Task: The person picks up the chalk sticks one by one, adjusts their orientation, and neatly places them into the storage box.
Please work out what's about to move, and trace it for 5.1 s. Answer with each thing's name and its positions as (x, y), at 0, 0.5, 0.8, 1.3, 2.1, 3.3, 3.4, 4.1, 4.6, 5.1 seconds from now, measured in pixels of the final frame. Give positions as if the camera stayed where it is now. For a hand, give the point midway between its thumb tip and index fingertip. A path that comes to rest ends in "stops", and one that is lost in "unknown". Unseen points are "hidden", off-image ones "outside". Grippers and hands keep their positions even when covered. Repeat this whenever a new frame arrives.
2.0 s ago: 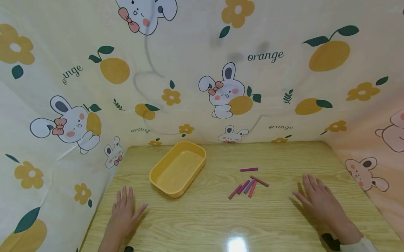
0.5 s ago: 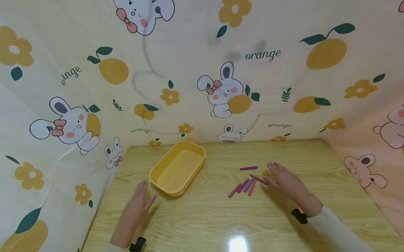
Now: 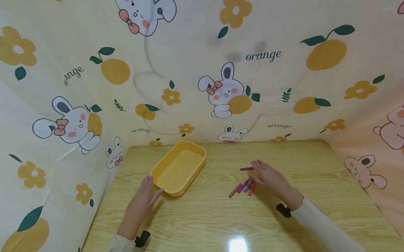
yellow plastic storage box: (179, 169) (179, 169) (179, 169) (179, 168) (181, 167) (186, 167) (186, 168) (188, 171) (188, 172) (190, 174)
left hand: (161, 182) (164, 178) (166, 176) (168, 174) (168, 170) (172, 166) (172, 166) (174, 164) (176, 164) (180, 163)

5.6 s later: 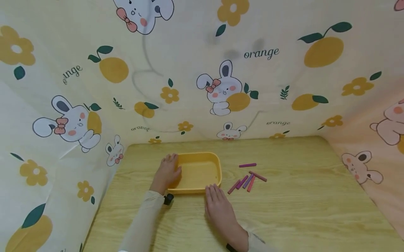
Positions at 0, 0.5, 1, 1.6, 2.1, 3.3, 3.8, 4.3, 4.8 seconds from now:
yellow plastic storage box: (192, 172) (197, 173) (200, 174) stops
left hand: (183, 160) (187, 161) (190, 162) (190, 161) (188, 160) (181, 179) (180, 182) (180, 182) (183, 182)
right hand: (210, 194) (214, 197) (218, 199) (218, 198) (218, 198) (255, 163) (252, 165) stops

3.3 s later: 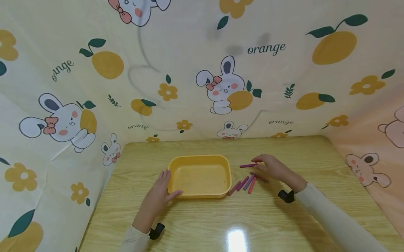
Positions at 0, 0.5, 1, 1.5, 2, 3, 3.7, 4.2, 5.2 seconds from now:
magenta chalk stick: (248, 166) (248, 165) (248, 166) (247, 166) (247, 166) (247, 166) (249, 158) (244, 155) (228, 162)
right hand: (257, 164) (253, 165) (252, 166) (251, 167) (250, 167) (250, 167) (252, 159) (246, 153) (232, 159)

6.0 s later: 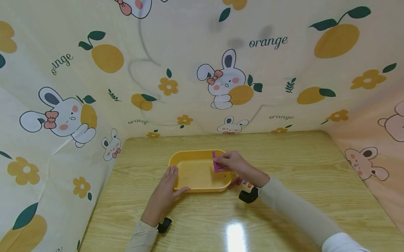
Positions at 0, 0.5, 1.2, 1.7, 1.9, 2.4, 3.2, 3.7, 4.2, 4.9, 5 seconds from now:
magenta chalk stick: (215, 162) (209, 164) (203, 166) (200, 168) (200, 169) (199, 170) stops
right hand: (218, 161) (212, 162) (206, 165) (203, 166) (203, 167) (202, 167) (201, 170) stops

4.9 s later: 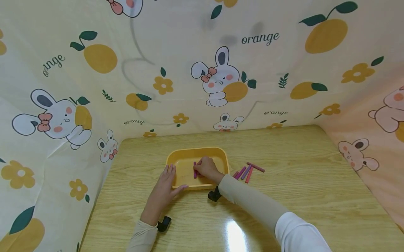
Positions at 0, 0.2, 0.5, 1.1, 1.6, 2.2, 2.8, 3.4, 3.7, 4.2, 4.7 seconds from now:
right hand: (198, 169) (198, 168) (200, 167) (205, 163) (207, 159) (217, 153) (240, 149) (255, 155) (258, 159) (259, 165) (259, 166)

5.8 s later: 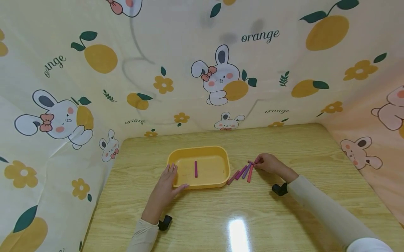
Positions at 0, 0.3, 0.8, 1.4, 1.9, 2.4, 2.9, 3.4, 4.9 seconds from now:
brownish-red chalk stick: (256, 165) (256, 164) (258, 162) (254, 157) (248, 157) (241, 158) (229, 158) (221, 158) (204, 163)
right hand: (259, 165) (259, 165) (260, 162) (257, 157) (251, 156) (243, 157) (232, 156) (223, 156) (206, 161)

